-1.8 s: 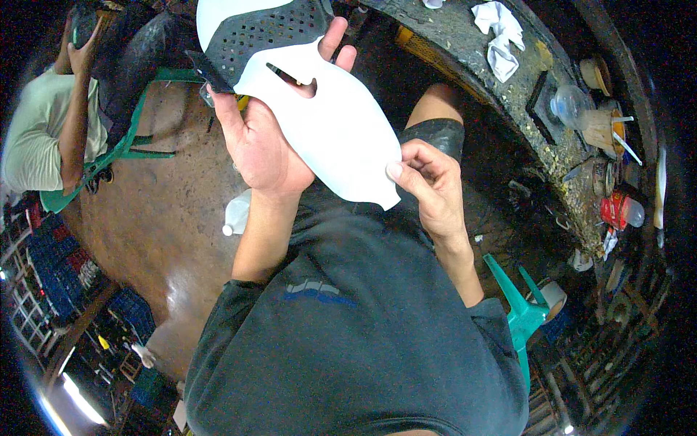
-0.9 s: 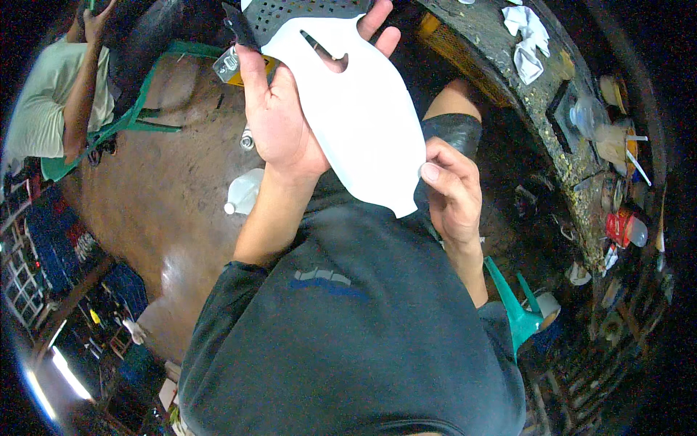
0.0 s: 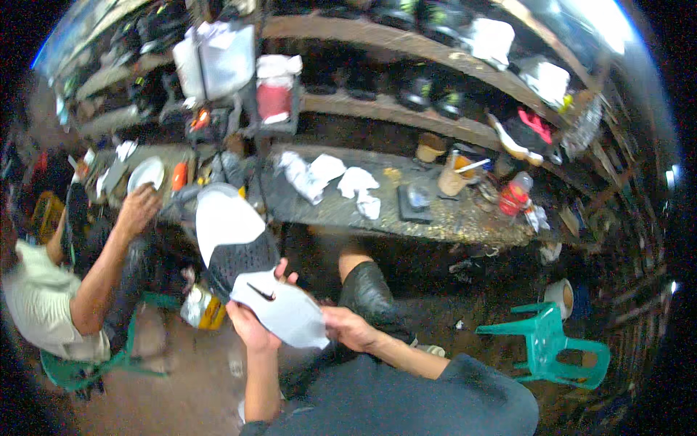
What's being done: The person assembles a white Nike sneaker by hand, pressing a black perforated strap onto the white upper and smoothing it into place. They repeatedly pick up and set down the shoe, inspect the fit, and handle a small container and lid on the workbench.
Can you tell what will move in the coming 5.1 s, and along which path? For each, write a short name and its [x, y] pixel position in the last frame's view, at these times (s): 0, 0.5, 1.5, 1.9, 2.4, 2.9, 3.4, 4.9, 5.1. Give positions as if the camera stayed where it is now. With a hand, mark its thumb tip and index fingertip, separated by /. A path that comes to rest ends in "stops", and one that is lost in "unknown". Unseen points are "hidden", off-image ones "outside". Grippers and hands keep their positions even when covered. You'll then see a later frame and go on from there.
white and black Nike sole: [253, 272] [295, 263] [514, 182] [498, 159] [475, 121] stops
white laced sneaker: [490, 41] [490, 41] [490, 41] [490, 41] [490, 41] [481, 40] [548, 111] [358, 254] [365, 269]
left hand: [225, 293]/[262, 259] [259, 275]/[281, 261] [307, 311]/[302, 299] [301, 306]/[298, 296] [296, 306]/[293, 296] [300, 305]/[297, 294] [311, 298]/[302, 284] [345, 269]/[316, 234] [337, 273]/[327, 250]
right hand: [321, 314]/[305, 315] [352, 294]/[332, 302] [519, 172]/[521, 164] [504, 143]/[503, 137] [467, 108]/[483, 108] [467, 34]/[507, 35] [558, 155]/[561, 139] [401, 276]/[360, 275] [409, 275]/[366, 263]

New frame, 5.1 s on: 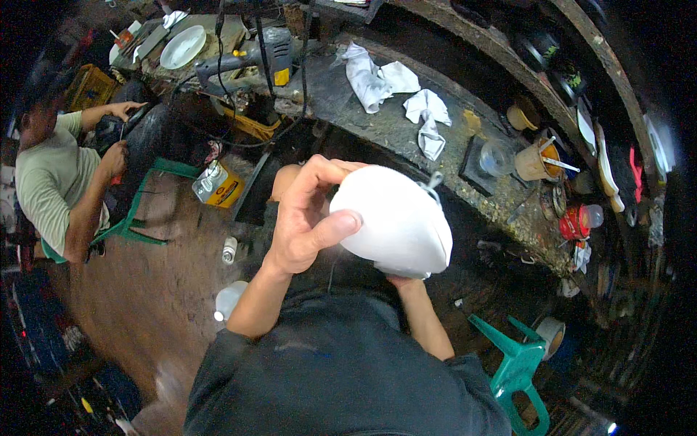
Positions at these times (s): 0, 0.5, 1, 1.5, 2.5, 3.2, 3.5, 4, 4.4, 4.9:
white laced sneaker: [394, 220] [417, 232] [408, 214] [369, 176] [382, 162] [398, 177] [383, 177] [341, 192] [269, 218] [280, 210]
left hand: [353, 220]/[354, 182] [346, 201]/[364, 175] [313, 166]/[322, 140] [358, 211]/[347, 135] [262, 256]/[266, 239] [366, 183]/[336, 139] [355, 183]/[324, 144] [284, 188]/[319, 161] [280, 205]/[303, 201] [292, 190]/[306, 180]
right hand: [440, 245]/[401, 203] [463, 257]/[442, 202] [476, 257]/[469, 220] [441, 220]/[396, 201] [451, 202]/[405, 179] [443, 232]/[435, 200] [426, 230]/[425, 198] [356, 287]/[419, 206] [326, 328]/[320, 284] [384, 250]/[409, 220]

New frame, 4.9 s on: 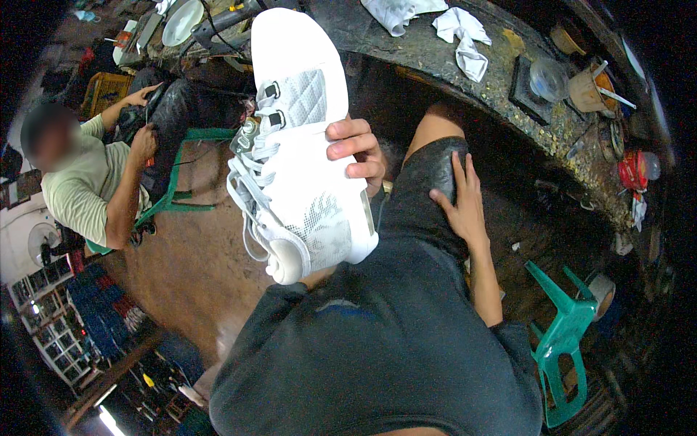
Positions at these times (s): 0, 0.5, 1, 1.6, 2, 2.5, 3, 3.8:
white laced sneaker: [305, 153] [485, 42] hidden hidden hidden hidden hidden hidden
left hand: [316, 128]/[326, 114] [377, 27]/[436, 20] [362, 115]/[370, 109] [318, 147]/[336, 131] [480, 195]/[512, 163] [429, 66]/[438, 70] unknown
right hand: [434, 187]/[459, 153] [468, 234]/[533, 148] unknown

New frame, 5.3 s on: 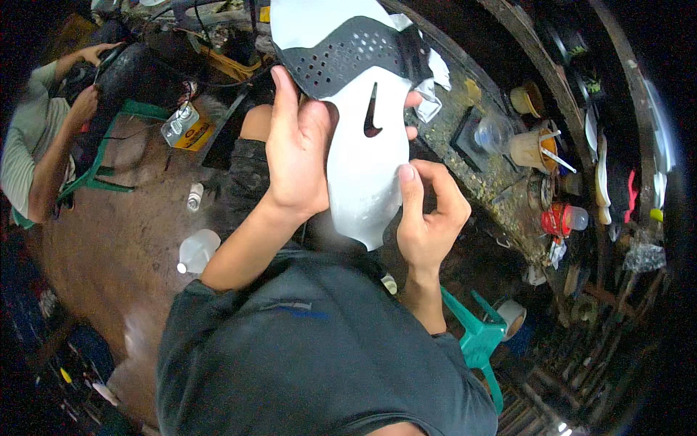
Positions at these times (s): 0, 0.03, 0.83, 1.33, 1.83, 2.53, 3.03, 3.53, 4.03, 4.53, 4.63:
white and black Nike sole: [359, 109] [360, 110] [325, 92] [325, 91] [437, 122] [559, 241] [594, 199] [599, 149] [588, 127] [598, 141] [598, 141]
left hand: [269, 67]/[391, 69] [266, 70]/[389, 70] [225, 86]/[358, 73] [257, 75]/[360, 75] [383, 82]/[429, 82] [154, 406]/[190, 427] [143, 370]/[184, 378] [170, 368]/[233, 357] [240, 176]/[230, 166] [274, 180]/[260, 139] [275, 181]/[261, 142]
right hand: [406, 169]/[411, 167] [404, 170]/[409, 169] [404, 172]/[408, 165] [381, 193]/[376, 172] [418, 227]/[421, 200] [552, 259]/[564, 240] [607, 208]/[610, 187] [619, 148]/[617, 136] [603, 127]/[606, 141] [363, 199]/[397, 172] [347, 206]/[386, 181]

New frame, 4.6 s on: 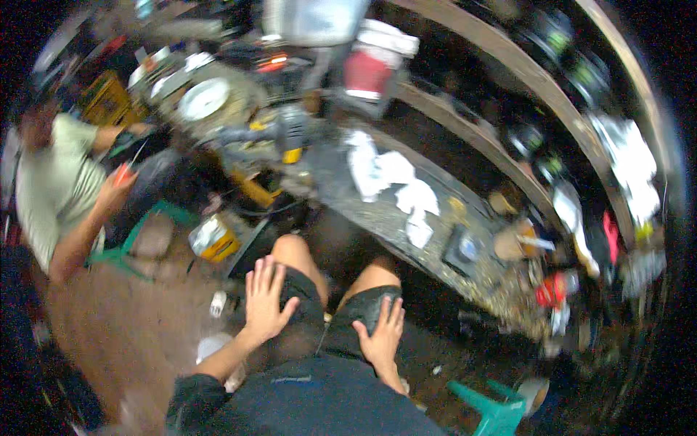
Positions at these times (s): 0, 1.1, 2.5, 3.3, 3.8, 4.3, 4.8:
left hand: [295, 300]/[283, 267] [324, 255]/[342, 251] [370, 264]/[357, 252] [357, 275]/[380, 285] [367, 273]/[373, 264] [370, 288]/[378, 276] [345, 261]/[372, 272]
right hand: [357, 321]/[390, 297] [336, 295]/[332, 268] [357, 251]/[351, 238] [357, 274]/[342, 264] [360, 273]/[351, 261] [379, 280]/[358, 266] [383, 280]/[348, 272]

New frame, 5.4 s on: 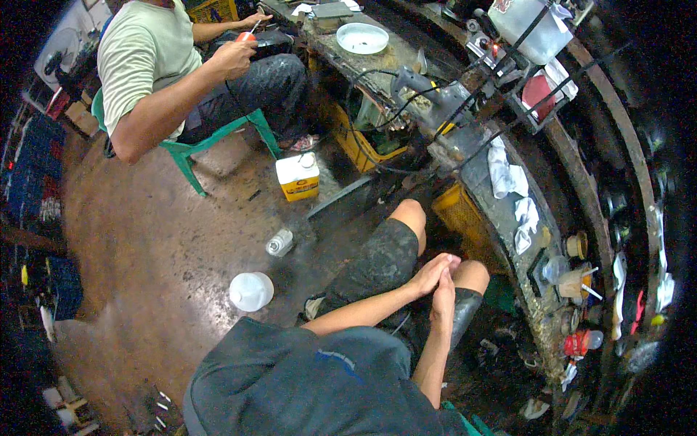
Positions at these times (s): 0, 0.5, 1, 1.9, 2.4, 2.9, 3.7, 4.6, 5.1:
left hand: [449, 256]/[455, 260] [437, 235]/[461, 244] [436, 225]/[447, 239] [437, 236]/[444, 238] [457, 286]/[454, 270] [402, 260]/[412, 252] unknown
right hand: [447, 267]/[444, 259] [434, 257]/[442, 236] [508, 276]/[488, 232] [430, 258]/[438, 235] [467, 266]/[459, 253] [454, 285]/[474, 271] stops

